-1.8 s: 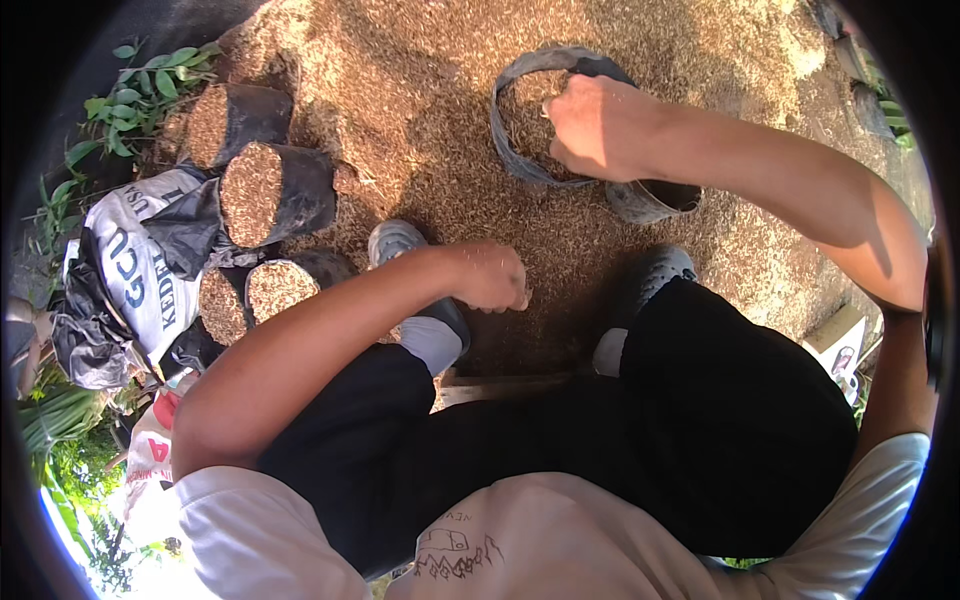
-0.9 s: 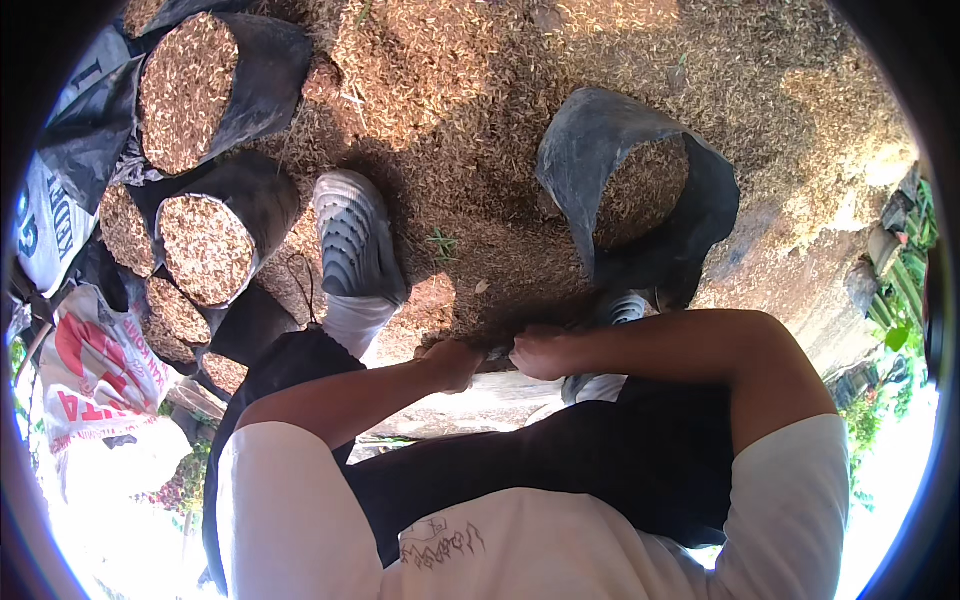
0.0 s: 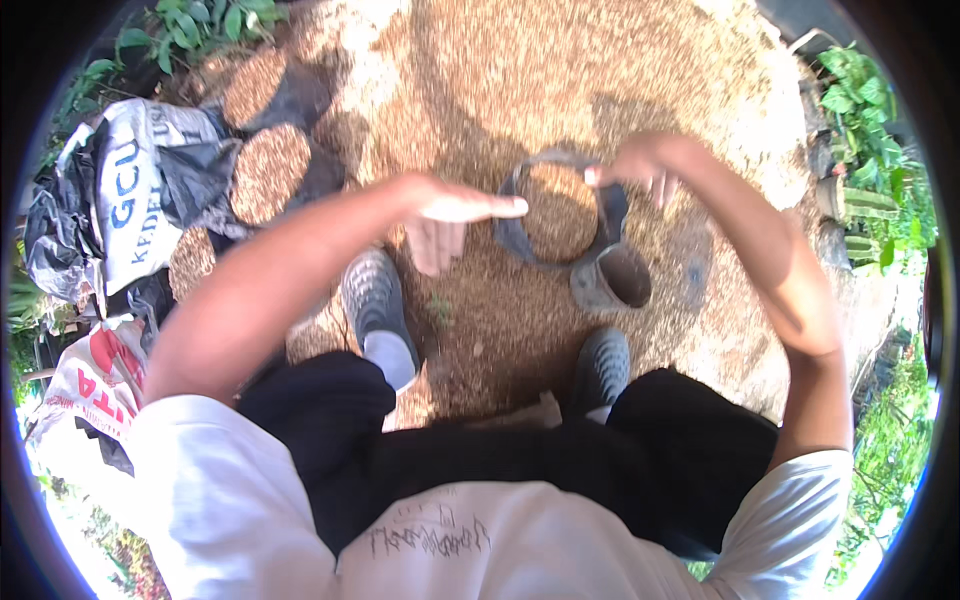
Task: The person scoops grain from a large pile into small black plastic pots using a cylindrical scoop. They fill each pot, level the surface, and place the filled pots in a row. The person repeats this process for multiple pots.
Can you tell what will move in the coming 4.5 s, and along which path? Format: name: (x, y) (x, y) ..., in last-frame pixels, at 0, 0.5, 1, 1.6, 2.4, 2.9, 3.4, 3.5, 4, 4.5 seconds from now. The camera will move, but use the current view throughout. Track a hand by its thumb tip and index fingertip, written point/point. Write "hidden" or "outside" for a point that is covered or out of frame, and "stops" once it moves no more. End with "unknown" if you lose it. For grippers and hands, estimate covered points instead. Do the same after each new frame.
black plastic planter bag: (559, 208) (500, 214) (505, 289) (507, 336) stops
gray plastic scoop pot: (610, 279) (610, 279) (610, 279) (610, 279) (581, 251) (526, 142) (510, 181) (502, 189) (511, 154) (549, 198)
left hand: (528, 209)/(452, 245) (436, 218)/(409, 234) (453, 299)/(422, 308) (461, 344)/(430, 357) (421, 229)/(397, 233) (469, 220)/(441, 186) (439, 235)/(431, 195) (440, 235)/(431, 195) (440, 230)/(440, 201) (509, 187)/(541, 152)
right hand: (609, 168)/(629, 170) (590, 214)/(595, 204) (562, 279)/(591, 281) (553, 317)/(577, 318) (607, 237)/(600, 228) (520, 171)/(513, 118) (482, 211)/(507, 157) (476, 221)/(492, 165) (532, 158)/(543, 122) (559, 189)/(554, 133)

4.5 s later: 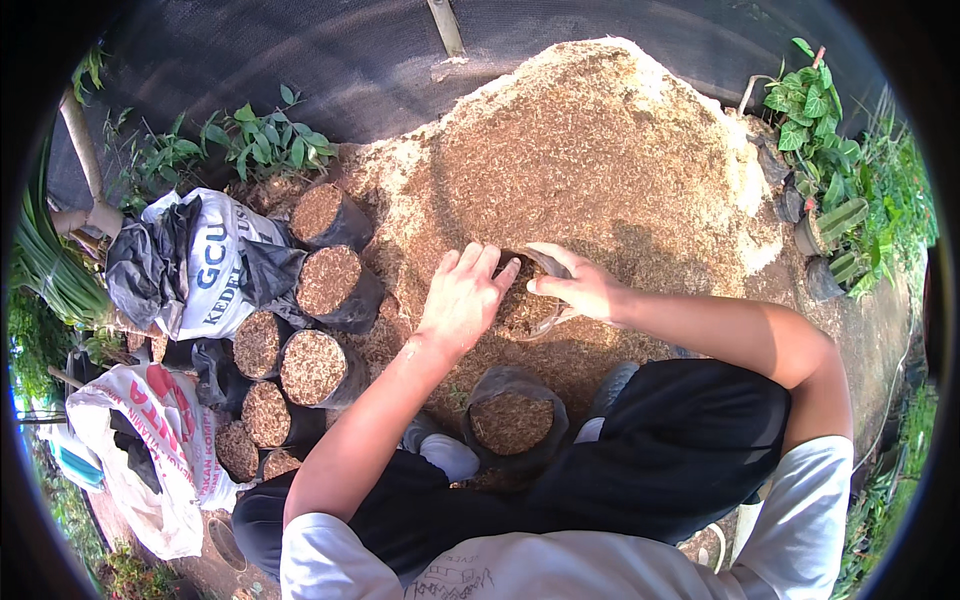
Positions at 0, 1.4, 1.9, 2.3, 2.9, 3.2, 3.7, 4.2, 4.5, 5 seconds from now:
black plastic planter bag: (513, 418) (513, 418) (507, 451) (511, 468) (515, 415) (515, 424) (519, 422) (530, 443) stops
gray plastic scoop pot: (528, 295) (533, 334) (511, 401) (512, 417) (568, 299) (578, 282) stops
left hand: (495, 287)/(515, 262) (474, 418)/(439, 424) (472, 386)/(470, 381) (484, 390)/(476, 383) (479, 405)/(459, 401) (486, 455)/(460, 462) (485, 444)/(468, 456) (498, 469)/(483, 482) (500, 470)/(485, 480) (498, 464)/(479, 467)
right hand: (529, 286)/(528, 249) (553, 335)/(545, 289) (552, 441)/(507, 408) (568, 445)/(521, 438) (588, 286)/(586, 287) (581, 325)/(594, 336) (567, 430)/(587, 418) (578, 434)/(591, 429) (580, 429)/(590, 422) (570, 444)/(570, 438)

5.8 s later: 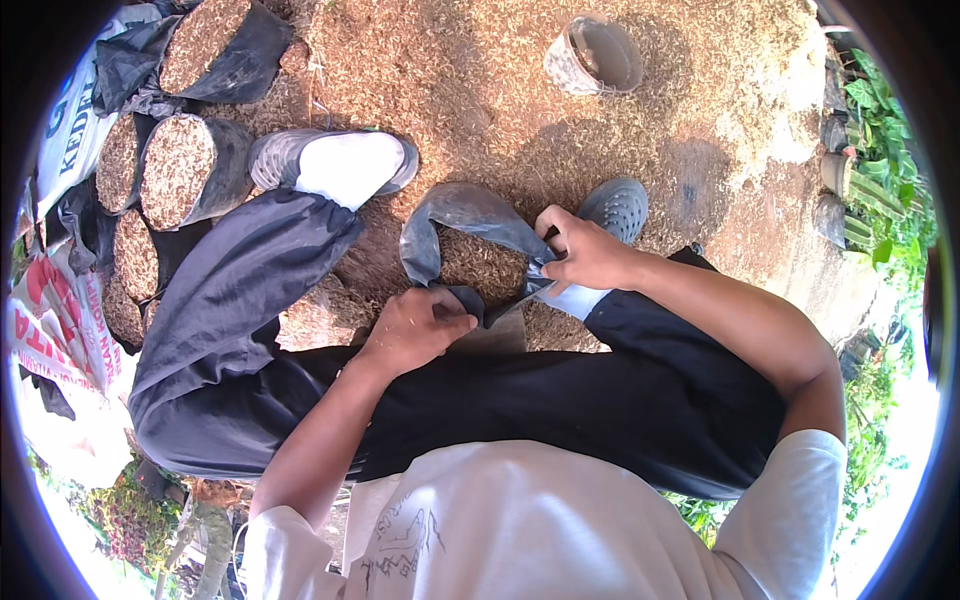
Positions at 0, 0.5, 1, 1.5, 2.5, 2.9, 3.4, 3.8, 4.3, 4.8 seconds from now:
black plastic planter bag: (475, 252) (474, 252) (475, 252) (478, 256) (487, 251) (463, 252) (453, 249) (458, 254) (448, 251) (460, 265)
gray plastic scoop pot: (593, 57) (593, 57) (593, 57) (593, 57) (530, 44) (499, 213) (501, 262) (497, 231) (511, 254) (520, 241)
left hand: (475, 323)/(459, 321) (471, 317)/(458, 318) (465, 321)/(453, 321) (490, 349)/(505, 316) (525, 316)/(527, 288) (520, 301)/(520, 288) (529, 304)/(519, 276) (529, 309)/(526, 282) (522, 322)/(547, 309) (415, 282)/(390, 262)
right hand: (541, 269)/(541, 239) (535, 284)/(532, 255) (543, 262)/(535, 247) (626, 76)/(623, 73) (562, 76)/(564, 54) (561, 266)/(535, 140) (579, 278)/(498, 249) (575, 264)/(509, 214) (594, 283)/(544, 271) (586, 274)/(588, 197)

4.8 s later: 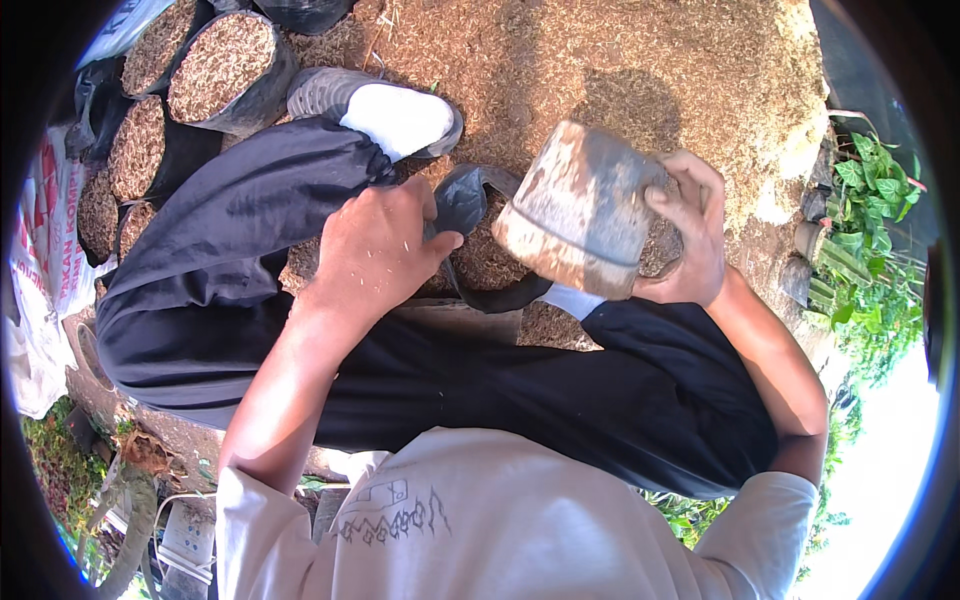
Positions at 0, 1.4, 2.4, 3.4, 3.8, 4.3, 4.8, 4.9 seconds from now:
black plastic planter bag: (480, 240) (483, 240) (483, 240) (484, 250) (483, 257) (486, 258) (495, 257) (497, 251)
gray plastic scoop pot: (579, 210) (712, 93) (636, 54) (555, 195) (540, 207) (535, 201) (560, 179) (583, 156)
left hand: (442, 242)/(419, 218) (525, 27)/(518, 9) (491, 75)/(489, 30) (438, 238)/(412, 231) (438, 216)/(420, 221) (435, 217)/(417, 220) (452, 197)/(453, 171) (451, 177)/(463, 161)
right hand: (614, 260)/(648, 184) (680, 86)/(719, 106) (652, 56)/(653, 57) (586, 276)/(583, 170) (568, 284)/(556, 199) (573, 287)/(563, 196) (594, 273)/(606, 168) (620, 243)/(645, 122)

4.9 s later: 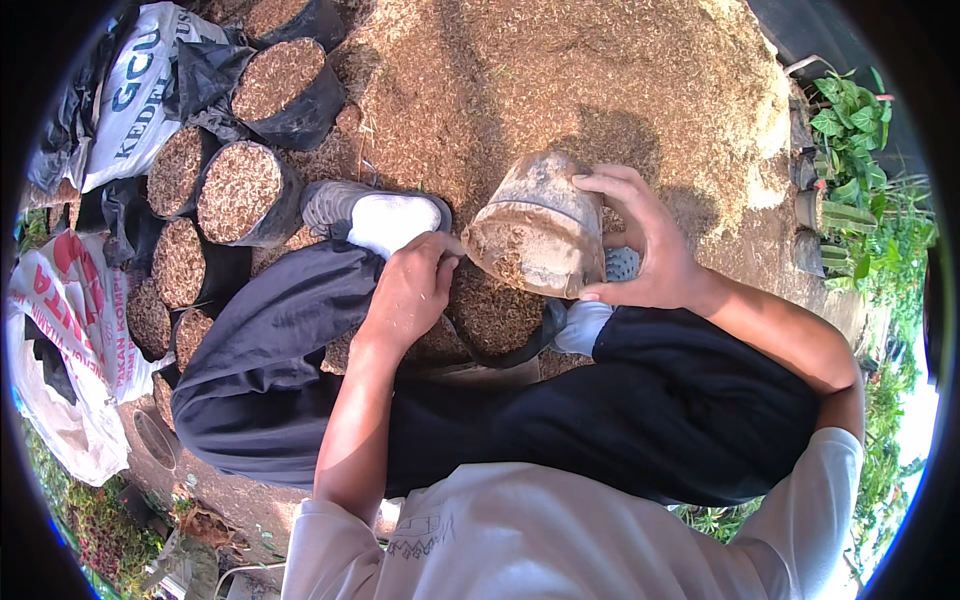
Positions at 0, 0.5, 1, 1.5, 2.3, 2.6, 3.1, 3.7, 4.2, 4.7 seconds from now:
black plastic planter bag: (501, 315) (498, 305) (498, 305) (498, 305) (489, 326) (483, 333) (499, 302) (494, 307) (517, 305) (505, 299)
gray plastic scoop pot: (535, 226) (653, 65) (584, 74) (583, 82) (525, 284) (518, 285) (567, 206) (598, 140) stops
left hand: (447, 263)/(454, 247) (463, 141)/(463, 133) (454, 174)/(454, 159) (449, 184)/(446, 167) (472, 251)/(472, 244) (473, 249)/(476, 237) (474, 253)/(468, 237) (447, 301)/(420, 310) (459, 312)/(437, 319) (443, 309)/(430, 326)
right hand: (587, 288)/(583, 178) (633, 78)/(679, 65) (549, 87)/(601, 73) (602, 92)/(609, 87) (576, 336)/(544, 283) (576, 334)/(544, 302) (605, 225)/(597, 163) (543, 307)/(565, 299) (565, 297)/(600, 302) (570, 291)/(601, 293)

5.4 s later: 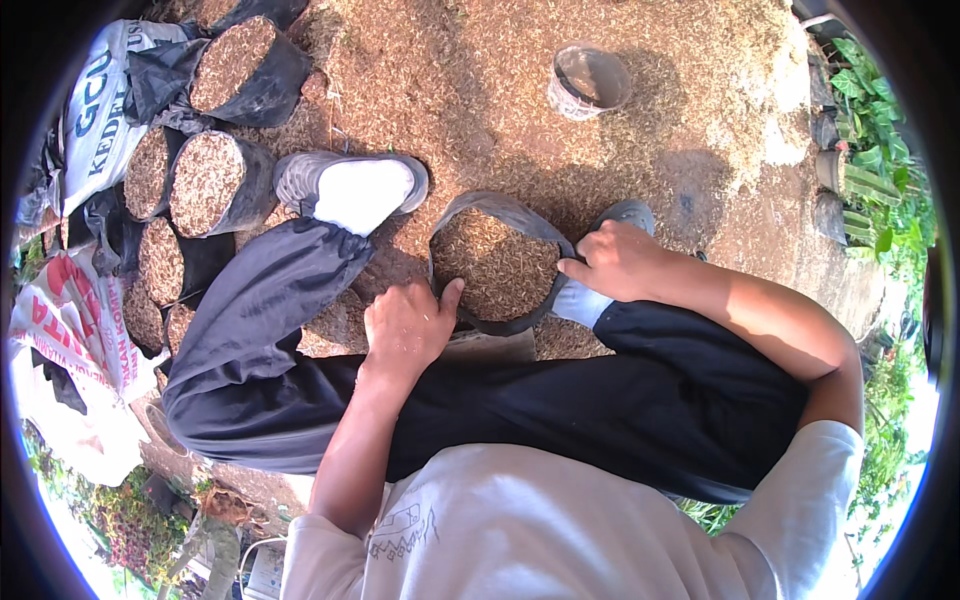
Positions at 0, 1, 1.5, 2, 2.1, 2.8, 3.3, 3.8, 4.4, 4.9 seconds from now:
black plastic planter bag: (497, 264) (494, 274) (496, 279) (494, 271) (495, 272) (508, 248) (501, 248) (496, 264) (497, 264) (506, 256)
left hand: (455, 286)/(422, 308) (437, 297)/(409, 318) (439, 316)/(423, 335) (444, 293)/(421, 316) (437, 292)/(417, 316) (429, 296)/(420, 310) (406, 277)/(413, 284) (458, 310)/(432, 314) (464, 315)/(420, 318) (432, 337)/(404, 329)
right hand: (568, 266)/(599, 267) (559, 297)/(604, 301) (555, 264)/(580, 270) (560, 273)/(583, 262) (566, 272)/(583, 272) (443, 317)/(422, 251) (440, 325)/(417, 266) (488, 300)/(452, 229) (488, 309)/(457, 229) (465, 330)/(423, 268)

